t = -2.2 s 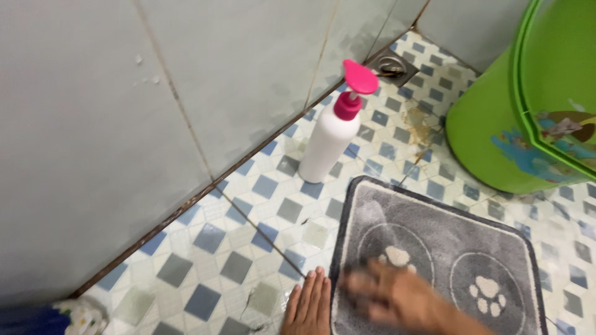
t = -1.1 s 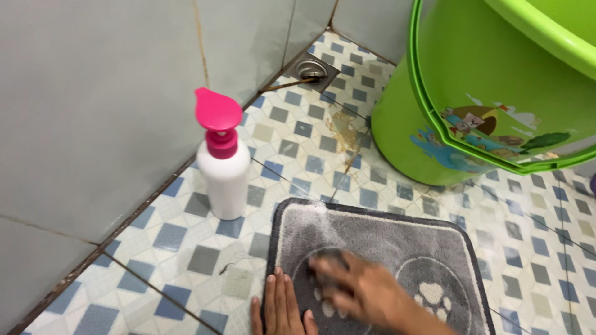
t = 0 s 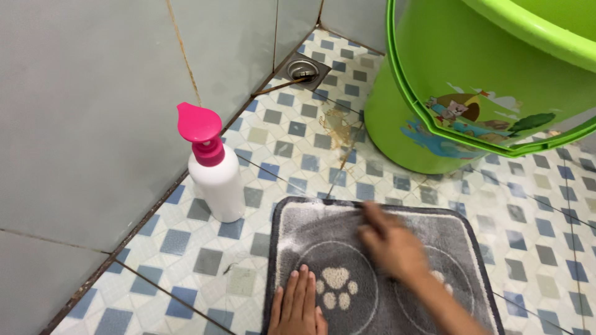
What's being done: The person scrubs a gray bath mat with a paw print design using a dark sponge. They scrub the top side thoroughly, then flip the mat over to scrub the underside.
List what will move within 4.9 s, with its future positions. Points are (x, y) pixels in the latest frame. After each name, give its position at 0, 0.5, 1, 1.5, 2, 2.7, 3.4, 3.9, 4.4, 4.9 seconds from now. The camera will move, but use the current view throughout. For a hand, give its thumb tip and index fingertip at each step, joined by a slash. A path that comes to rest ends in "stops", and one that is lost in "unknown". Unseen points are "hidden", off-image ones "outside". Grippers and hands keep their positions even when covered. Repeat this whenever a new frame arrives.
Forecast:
dark scrubbing sponge: (372, 223) (315, 216) (302, 221) (308, 240) (319, 267) (412, 272) (443, 307) (482, 317) (496, 329) (500, 316)
left hand: (315, 309)/(307, 276) (320, 310)/(310, 278) (322, 307)/(309, 273) (319, 306)/(298, 272) (314, 304)/(295, 272) (312, 303)/(294, 270) (314, 302)/(296, 270) (395, 319)/(382, 282) (388, 310)/(380, 277) (387, 309)/(381, 276)
right hand: (360, 225)/(355, 209) (307, 230)/(308, 201) (301, 234)/(302, 206) (305, 258)/(305, 223) (321, 278)/(321, 242) (406, 278)/(399, 263) (429, 309)/(453, 274) (467, 325)/(495, 303) outside/(493, 320) (482, 332)/(493, 303)

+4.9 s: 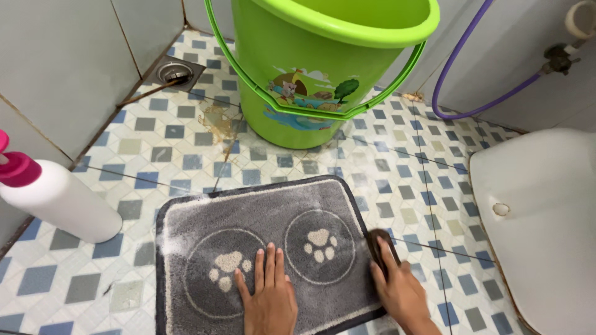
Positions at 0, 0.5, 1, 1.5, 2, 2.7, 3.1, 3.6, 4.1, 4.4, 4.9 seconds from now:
dark scrubbing sponge: (383, 251) (398, 276) (408, 286) (398, 287) (382, 286) (376, 250) (379, 255) (355, 261) (342, 265) (326, 247) (344, 228)
left hand: (287, 276)/(276, 249) (287, 278)/(278, 249) (287, 276)/(277, 246) (283, 280)/(282, 250) (278, 275)/(279, 250) (273, 273)/(267, 245) (268, 271)/(265, 242) (265, 272)/(262, 242) (264, 271)/(260, 243) (263, 265)/(262, 242) (258, 239)/(248, 209)
right hand: (371, 269)/(378, 242) (381, 285)/(387, 255) (391, 303)/(398, 274) (389, 302)/(397, 269) (376, 307)/(378, 274) (367, 267)/(370, 238) (374, 271)/(376, 245) (351, 282)/(348, 255) (338, 290)/(332, 259) (319, 272)/(318, 240) (334, 248)/(341, 219)

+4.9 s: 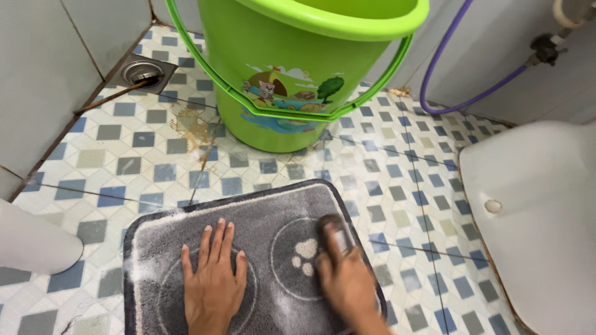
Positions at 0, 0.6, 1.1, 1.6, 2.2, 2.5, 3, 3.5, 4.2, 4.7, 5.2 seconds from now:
dark scrubbing sponge: (333, 237) (288, 254) (312, 218) (331, 207) (299, 214) (336, 209) (315, 226) (295, 217) (333, 191) (319, 197) (305, 209)
left hand: (240, 255)/(228, 222) (239, 251)/(229, 223) (237, 254)/(228, 225) (236, 251)/(230, 223) (236, 251)/(232, 222) (238, 250)/(232, 223) (236, 253)/(230, 227) (240, 253)/(232, 228) (214, 255)/(202, 228) (200, 253)/(193, 226) (198, 249)/(193, 220)
right hand: (323, 260)/(330, 228) (282, 284)/(278, 247) (304, 233)/(328, 225) (317, 221)/(330, 198) (292, 232)/(292, 202) (326, 229)/(328, 199) (314, 251)/(309, 220) (294, 243)/(290, 213) (310, 201)/(327, 192) (304, 209)/(311, 181) (294, 226)/(299, 194)

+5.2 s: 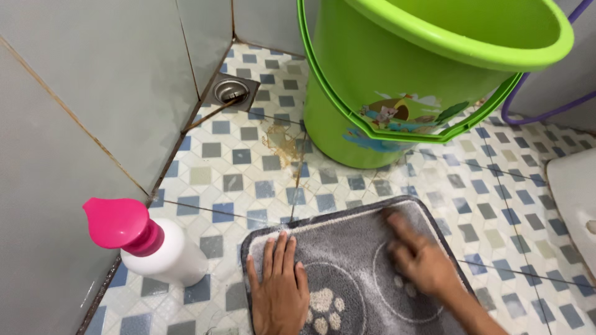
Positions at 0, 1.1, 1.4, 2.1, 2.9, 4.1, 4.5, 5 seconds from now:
dark scrubbing sponge: (398, 228) (423, 246) (338, 288) (387, 299) (418, 274) outside outside (453, 329)
left hand: (299, 265)/(289, 236) (296, 266)/(288, 240) (299, 271)/(293, 245) (327, 321)/(314, 284) (323, 325)/(312, 286) outside/(308, 322) outside outside
right hand: (388, 244)/(389, 212) (410, 262)/(419, 231) (333, 330)/(331, 285) (390, 331)/(381, 306) (401, 291)/(416, 269) outside outside/(454, 316) outside/(452, 309)

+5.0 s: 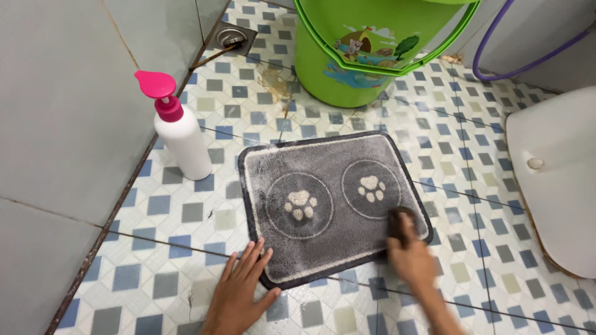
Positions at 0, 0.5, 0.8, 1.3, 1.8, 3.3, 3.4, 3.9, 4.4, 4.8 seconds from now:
gray paw print bath mat: (335, 203) (335, 203) (335, 203) (335, 203) (335, 203) (352, 185) (363, 165) (348, 171) (353, 197) (353, 197)
dark scrubbing sponge: (401, 227) (385, 221) (281, 268) (268, 250) (258, 225) (398, 117) (431, 94) (431, 195) (370, 223) (381, 227)
left hand: (280, 290)/(269, 246) (277, 292)/(256, 246) (276, 292)/(244, 238) (275, 296)/(245, 242) (256, 272)/(251, 249) (286, 121)/(294, 116) (308, 93)/(308, 91) (314, 216)/(326, 205) (291, 259)/(283, 232) (294, 276)/(279, 233)
right hand: (392, 242)/(403, 215) (375, 236)/(385, 206) (287, 295)/(276, 262) (271, 280)/(256, 250) (266, 252)/(248, 226) (394, 138)/(409, 107) (421, 118)/(443, 85) (421, 215)/(446, 176) (361, 231)/(387, 210) (371, 227)/(380, 215)

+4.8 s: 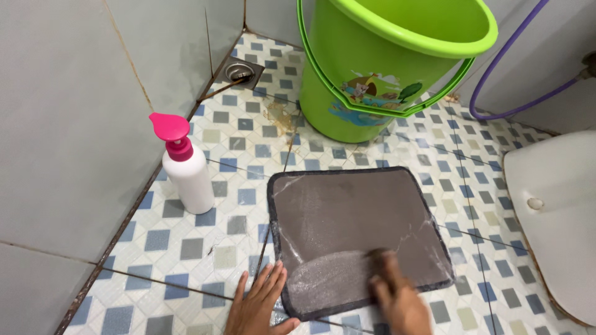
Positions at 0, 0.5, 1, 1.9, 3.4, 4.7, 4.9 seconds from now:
dark scrubbing sponge: (384, 270) (387, 270) (373, 274) (288, 288) (272, 257) (294, 186) (283, 236)
left hand: (294, 323)/(278, 274) (297, 323)/(281, 272) (283, 304)/(279, 274) (274, 297)/(265, 269) (280, 295)/(254, 267) (289, 265)/(260, 228) (288, 268)/(260, 229)
right hand: (373, 270)/(382, 256) (377, 273)/(390, 253) (363, 280)/(374, 254) (287, 314)/(286, 274) (272, 274)/(266, 241) (291, 194)/(294, 170) (286, 249)/(281, 219)

